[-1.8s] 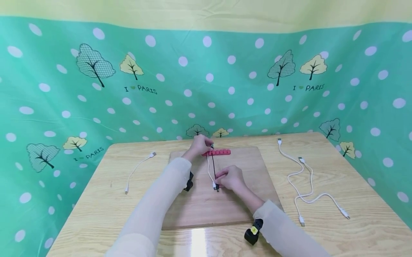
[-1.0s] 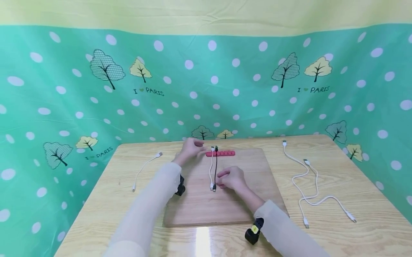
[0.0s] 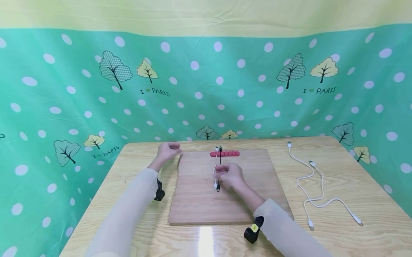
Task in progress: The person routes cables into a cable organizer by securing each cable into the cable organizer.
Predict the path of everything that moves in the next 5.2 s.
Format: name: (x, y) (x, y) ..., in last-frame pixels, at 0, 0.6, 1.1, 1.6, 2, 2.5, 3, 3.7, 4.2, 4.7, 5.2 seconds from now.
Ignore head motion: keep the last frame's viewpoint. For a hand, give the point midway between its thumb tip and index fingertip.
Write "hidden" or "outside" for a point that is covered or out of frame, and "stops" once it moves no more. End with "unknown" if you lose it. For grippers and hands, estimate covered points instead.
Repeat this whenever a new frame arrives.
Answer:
short white cable: hidden hidden (163, 154) (164, 154) (166, 154) (152, 168) (155, 170) (170, 168) (180, 165) (186, 165) (193, 166)
left hand: (177, 148) (163, 150) (158, 155) (157, 158) (159, 158) (159, 157) (163, 156) (178, 152) (185, 149) (192, 149) (195, 148)
right hand: (212, 174) (203, 175) (199, 177) (197, 179) (197, 179) (193, 179) (185, 181) (181, 181) (177, 180) (182, 178) (188, 178)

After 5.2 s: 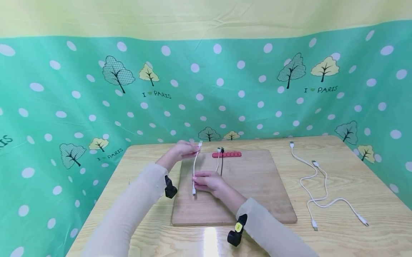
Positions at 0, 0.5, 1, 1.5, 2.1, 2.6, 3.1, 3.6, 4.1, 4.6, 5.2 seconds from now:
short white cable: (194, 166) (199, 167) (205, 167) (211, 166) (224, 165) (225, 164) (226, 164) (227, 164) (226, 165) (223, 166) (223, 166)
left hand: (197, 149) (199, 149) (202, 147) (208, 147) (220, 145) (221, 146) (224, 148) (225, 149) (223, 147) (231, 147) (239, 153)
right hand: (190, 179) (196, 179) (203, 180) (211, 179) (224, 178) (226, 178) (227, 181) (227, 180) (228, 177) (253, 163) (291, 155)

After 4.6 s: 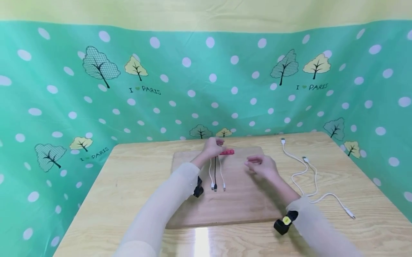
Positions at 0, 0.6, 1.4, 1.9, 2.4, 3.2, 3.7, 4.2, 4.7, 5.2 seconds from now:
medium-length white cable: (316, 192) (316, 192) (316, 192) (315, 194) (310, 191) (300, 185) (285, 180) (270, 177) (263, 176) (249, 179)
left hand: (224, 145) (232, 151) (251, 163) (263, 169) (272, 175) (290, 194) (280, 194) (266, 186) (258, 186) (246, 192)
right hand: (246, 162) (283, 153) (312, 162) (312, 170) unknown

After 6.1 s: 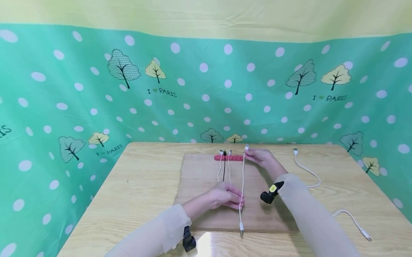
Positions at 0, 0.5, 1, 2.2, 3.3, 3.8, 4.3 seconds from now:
medium-length white cable: (243, 186) (236, 184) (234, 184) (234, 183) (233, 194) stops
left hand: (242, 202) (237, 200) (235, 196) (229, 203) (232, 187) (242, 178) (251, 175)
right hand: (244, 151) (233, 150) (231, 150) (231, 152) (250, 148) (267, 150) (286, 149)

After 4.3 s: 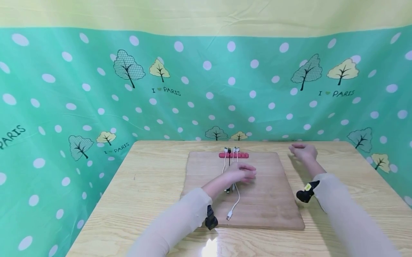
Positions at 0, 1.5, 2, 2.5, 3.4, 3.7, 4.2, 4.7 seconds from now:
long white cable: hidden (316, 197) (312, 198) (306, 199) (282, 209) (272, 212) (248, 204) (241, 205)
left hand: (255, 172) (268, 169) (273, 169) (279, 171) (291, 167) (284, 172) (273, 179) (265, 191)
right hand: (291, 146) (303, 157) unknown

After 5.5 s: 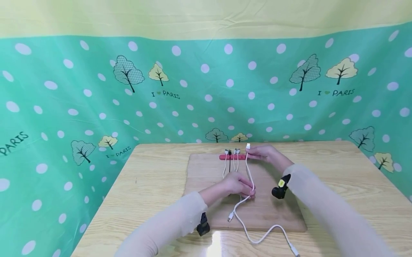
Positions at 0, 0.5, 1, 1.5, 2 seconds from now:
left hand: (254, 194) (246, 192) (244, 192) (240, 187) unknown

